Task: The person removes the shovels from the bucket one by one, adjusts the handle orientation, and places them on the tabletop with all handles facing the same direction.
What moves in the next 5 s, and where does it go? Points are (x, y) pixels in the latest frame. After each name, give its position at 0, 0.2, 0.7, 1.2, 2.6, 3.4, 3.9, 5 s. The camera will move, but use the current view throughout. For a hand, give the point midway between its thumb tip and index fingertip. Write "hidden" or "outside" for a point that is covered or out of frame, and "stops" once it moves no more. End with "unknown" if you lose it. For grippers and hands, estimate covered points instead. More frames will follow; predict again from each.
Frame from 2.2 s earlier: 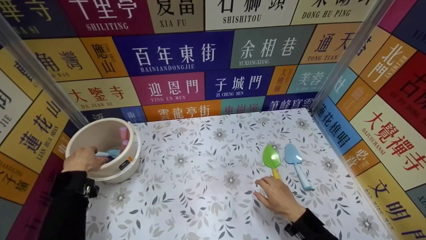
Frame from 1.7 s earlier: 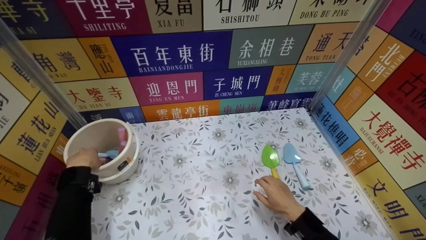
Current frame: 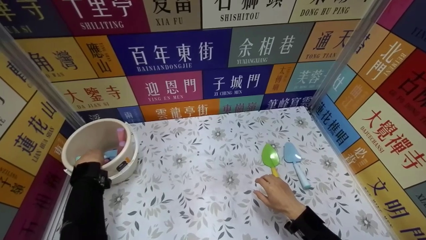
purple shovel with pink handle: hidden hidden hidden hidden (85, 169) (122, 159) (169, 159) (217, 162)
left hand: (109, 156) (108, 134) unknown
right hand: (260, 183) (259, 184) (261, 183) (260, 182) (263, 181) (263, 174) (252, 168) (237, 147)

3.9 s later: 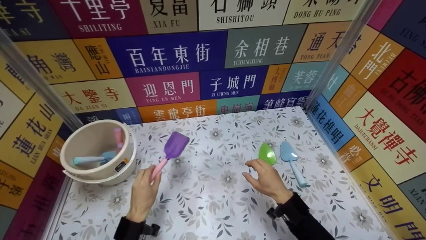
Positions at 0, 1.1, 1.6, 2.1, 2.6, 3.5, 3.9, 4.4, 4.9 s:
purple shovel with pink handle: (167, 158) (215, 161) (219, 161) (220, 166) (220, 165) (218, 156) (219, 157) (220, 158) (230, 159)
left hand: (162, 167) (208, 168) (210, 167) (219, 178) (222, 181) (228, 173) (230, 174) (232, 174) (220, 174)
right hand: (249, 166) (234, 147) (239, 145) (237, 148) (237, 148) (224, 156) (222, 158) (223, 158) (233, 158)

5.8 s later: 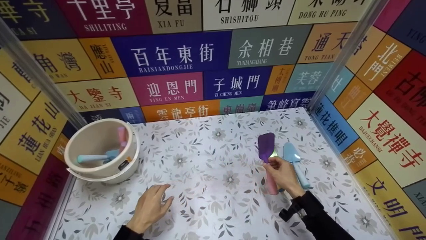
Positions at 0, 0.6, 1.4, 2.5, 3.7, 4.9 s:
purple shovel with pink handle: (267, 161) (259, 156) (250, 165) stops
left hand: (176, 188) (170, 191) (169, 192) (169, 193) (167, 192) (174, 188)
right hand: (269, 159) (262, 156) (254, 167) (256, 168) (257, 164) (265, 168)

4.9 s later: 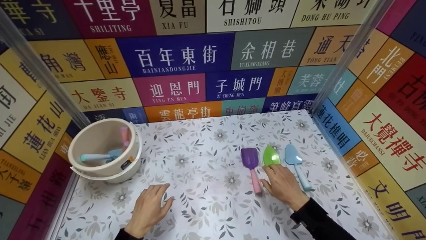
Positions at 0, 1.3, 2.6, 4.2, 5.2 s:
left hand: (175, 188) (115, 140) (104, 154) (103, 153) (96, 155)
right hand: (266, 170) (270, 172) (272, 174) stops

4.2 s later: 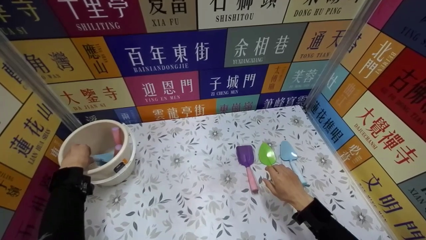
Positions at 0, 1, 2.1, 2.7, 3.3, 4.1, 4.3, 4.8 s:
light blue shovel: (98, 158) (95, 156) (130, 155) (187, 154) (216, 160) (221, 159) (223, 161) (223, 163)
left hand: (95, 156) (87, 159) (123, 170) (180, 168) (209, 175) (213, 168) (212, 169) (220, 181)
right hand: (269, 171) (270, 170) (264, 162) (237, 152) (230, 142) (239, 140) (239, 141) (237, 144)

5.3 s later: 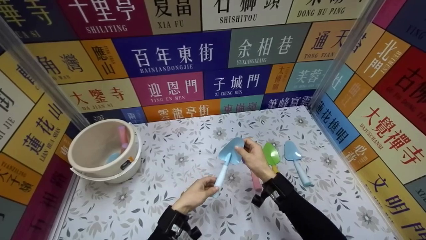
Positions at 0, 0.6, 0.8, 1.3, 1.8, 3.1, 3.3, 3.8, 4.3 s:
light blue shovel: (226, 163) (216, 155) (215, 155) (222, 159) (223, 159) (244, 159) (241, 159) (230, 160) (228, 168)
left hand: (225, 182) (223, 171) (224, 171) (232, 175) (233, 176) (173, 190) (170, 193) (167, 194) (167, 197)
right hand: (239, 143) (236, 145) (230, 153) (225, 158) (226, 158) (246, 158) (244, 157) (233, 159) (231, 168)

